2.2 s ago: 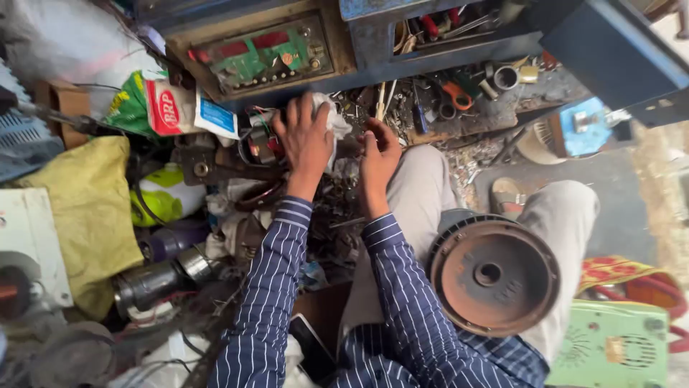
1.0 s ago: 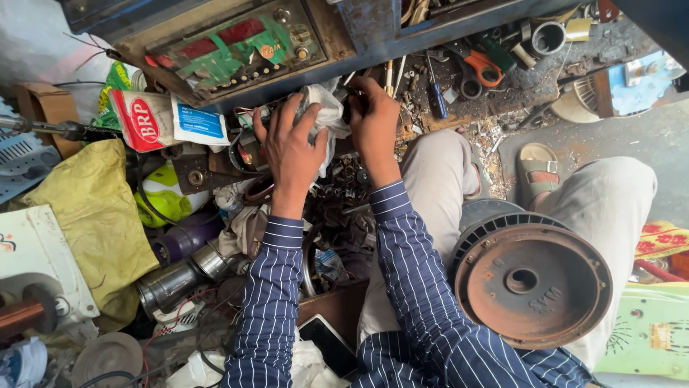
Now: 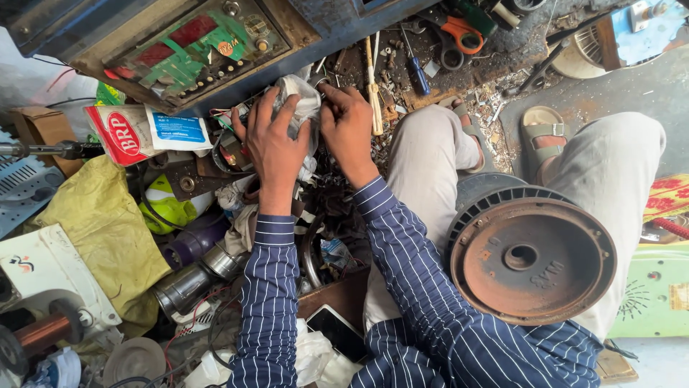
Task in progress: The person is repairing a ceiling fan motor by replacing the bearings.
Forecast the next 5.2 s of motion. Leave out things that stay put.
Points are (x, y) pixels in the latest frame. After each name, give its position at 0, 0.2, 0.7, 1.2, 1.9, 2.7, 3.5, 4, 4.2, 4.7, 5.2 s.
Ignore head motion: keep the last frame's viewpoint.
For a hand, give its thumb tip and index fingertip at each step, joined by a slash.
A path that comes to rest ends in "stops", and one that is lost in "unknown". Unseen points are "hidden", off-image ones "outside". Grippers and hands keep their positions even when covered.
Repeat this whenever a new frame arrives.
small steel ball bearing: hidden hidden hidden hidden hidden (507, 21) (496, 90) (506, 79) (494, 83) (501, 89) (519, 89)
small metal bolt: hidden hidden hidden hidden hidden hidden (465, 86) (475, 87) (470, 88) (476, 89) (500, 96)
white plastic bag: (301, 106) (300, 105) (299, 120) stops
left hand: (308, 122)/(297, 98) (306, 122)/(296, 99) (277, 179)/(265, 146) (273, 282)/(272, 240) (443, 116)/(449, 110) (488, 76)/(473, 61) (473, 84)/(480, 93) (481, 85)/(482, 87) (480, 85)/(481, 87) (483, 86)/(483, 89) (510, 92)/(500, 89)
right hand: (328, 106)/(323, 83) (329, 103)/(327, 78) (289, 169)/(274, 153) (296, 303)/(270, 275) (535, 34)/(534, 23) (505, 23)/(508, 13) (506, 100)/(511, 67) (498, 101)/(513, 63) (501, 99)/(511, 64) (502, 96)/(504, 84) (525, 102)/(511, 79)

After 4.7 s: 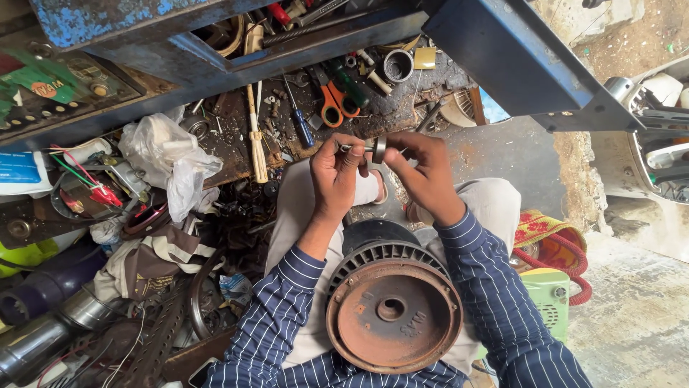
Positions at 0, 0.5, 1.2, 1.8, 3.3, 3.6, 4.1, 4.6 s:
small metal bolt: (355, 149) (372, 163) (372, 164) (359, 153) (371, 143) stops
left hand: (360, 148)/(363, 148) (381, 161)/(373, 156) (382, 163)/(373, 157) (370, 151)/(369, 157) (372, 149)/(374, 159) (380, 144)/(367, 157) (364, 135)/(364, 156) (359, 137)/(361, 157)
right hand: (379, 158)/(382, 145) (393, 172)/(387, 143) (393, 172)/(382, 147) (385, 172)/(387, 144) (382, 151)/(382, 129) (399, 127)/(387, 139) (396, 151)/(372, 141) (388, 145)/(371, 138)

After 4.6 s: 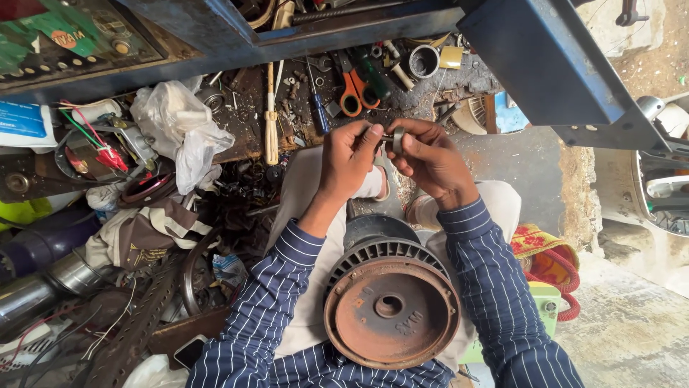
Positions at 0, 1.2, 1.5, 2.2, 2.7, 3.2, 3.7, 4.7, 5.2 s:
small steel ball bearing: (397, 140) (302, 119) (310, 128) (322, 130) (331, 132) (324, 126) (324, 131) (314, 123) (336, 137)
small metal bolt: (385, 137) (301, 112) (307, 114) (320, 117) (329, 119) (316, 109) (319, 117) (309, 107) hidden
red-handled pliers: hidden outside (354, 51) (420, 144) (403, 157) (434, 204) (451, 192) (446, 162) (449, 159)
left hand: (379, 126)/(378, 147) (307, 115)/(301, 108) (314, 123)/(307, 115) (337, 130)/(332, 121) (340, 124)/(337, 114) (325, 112)/(323, 102) (326, 119)/(327, 110) (312, 114)/(317, 102) (319, 116)/(333, 125)
right hand: (408, 138)/(390, 129) (388, 59)/(395, 0) outside (444, 195)/(463, 167) (438, 201)/(449, 176) (438, 194)/(447, 169) (427, 203)/(453, 182) (435, 202)/(443, 164) (434, 216)/(423, 176)

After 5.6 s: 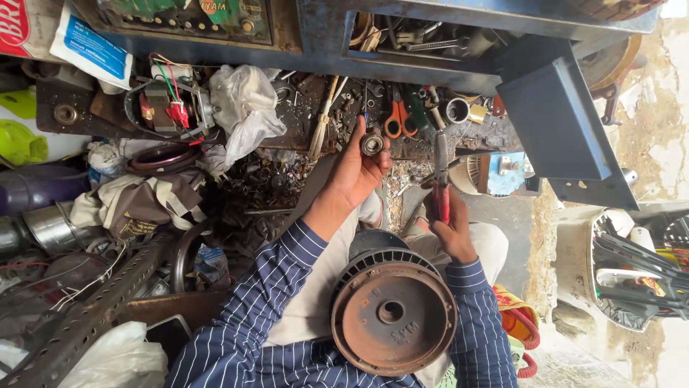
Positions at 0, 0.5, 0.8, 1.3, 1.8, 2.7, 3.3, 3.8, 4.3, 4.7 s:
small steel ball bearing: (371, 144) (345, 188) (335, 204) (360, 193) (376, 195) (398, 195) (409, 207) (412, 209) (403, 214) (400, 213)
red-handled pliers: (441, 178) (427, 157) (392, 120) (371, 120) (374, 132) stops
long metal rod: hidden hidden hidden hidden hidden hidden (529, 239) (469, 236) (444, 237) (442, 235)
left hand: (358, 120)/(375, 135) (337, 159)/(347, 174) (322, 167)/(339, 193) (357, 209)/(366, 184) (398, 206)/(385, 190) (425, 199)/(405, 195) (432, 214)/(420, 208) (427, 215)/(423, 212) (423, 214)/(416, 206) (426, 214)/(418, 208)
right hand: (434, 225)/(429, 188) (433, 200)/(445, 160) (401, 152)/(410, 119) (365, 152)/(385, 98) (360, 152)/(385, 105) (394, 21)/(396, 4) (617, 239)/(573, 254) (539, 265)/(493, 266) (507, 273)/(473, 258) (504, 267)/(467, 250)

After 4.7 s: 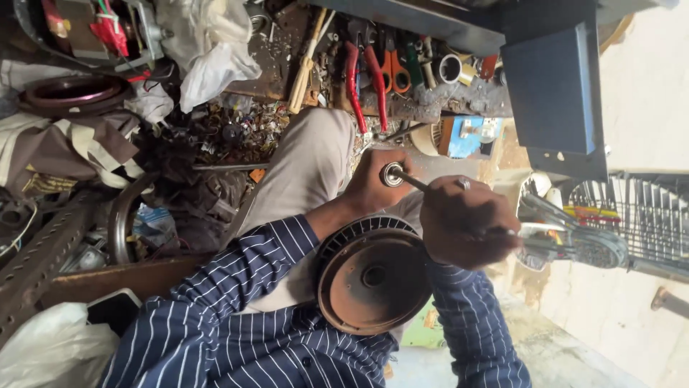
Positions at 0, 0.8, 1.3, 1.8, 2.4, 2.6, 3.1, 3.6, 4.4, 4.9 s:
small steel ball bearing: (392, 175) (397, 172) (400, 178) (401, 175) (368, 208) (347, 248) (292, 301) (283, 314) (279, 316) (332, 117)
long metal rod: (454, 204) (486, 147) (467, 212) (474, 205) (532, 367) (426, 338) outside outside outside (521, 344)
left hand: (420, 177)/(413, 171) (415, 173)/(411, 172) (421, 179)/(413, 173) (429, 191)/(409, 176) (395, 211)/(387, 212) (369, 252)/(365, 250) (314, 294)/(308, 299) (296, 311)/(294, 312) (295, 345)/(298, 336) (339, 115)/(337, 111)
right hand: (529, 242)/(479, 221) (462, 163)/(444, 161) (483, 233)/(478, 216) (512, 195)/(505, 187) outside/(508, 353) (506, 386)/(460, 342) outside outside outside outside/(538, 381)

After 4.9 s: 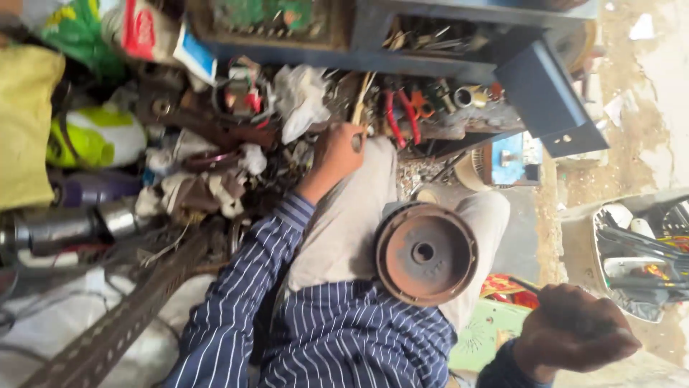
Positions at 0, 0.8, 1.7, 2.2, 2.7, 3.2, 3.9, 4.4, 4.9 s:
small steel ball bearing: (358, 141) (431, 44) (271, 218) (285, 225) (291, 200) (206, 214) (203, 210) (178, 199) (177, 220)
long metal rod: (549, 299) hidden (440, 42) hidden hidden hidden hidden hidden hidden
dirty grey rag: hidden hidden hidden hidden hidden hidden (273, 214) (252, 164) (244, 197)
left hand: (363, 139)/(362, 136) (441, 56)/(433, 42) (288, 220)/(282, 209) (280, 216)/(284, 210) (274, 200)/(280, 196) (199, 221)/(192, 217) (187, 211)/(185, 211) (171, 201)/(160, 199) (170, 222)/(160, 215)
right hand: (638, 351)/(579, 336) (602, 287)/(557, 292) (433, 72)/(426, 48) (414, 39)/(400, 28) (451, 233)/(452, 223) (292, 178)/(285, 172) (268, 237)/(278, 234) (253, 185)/(264, 159) (249, 159)/(245, 163)

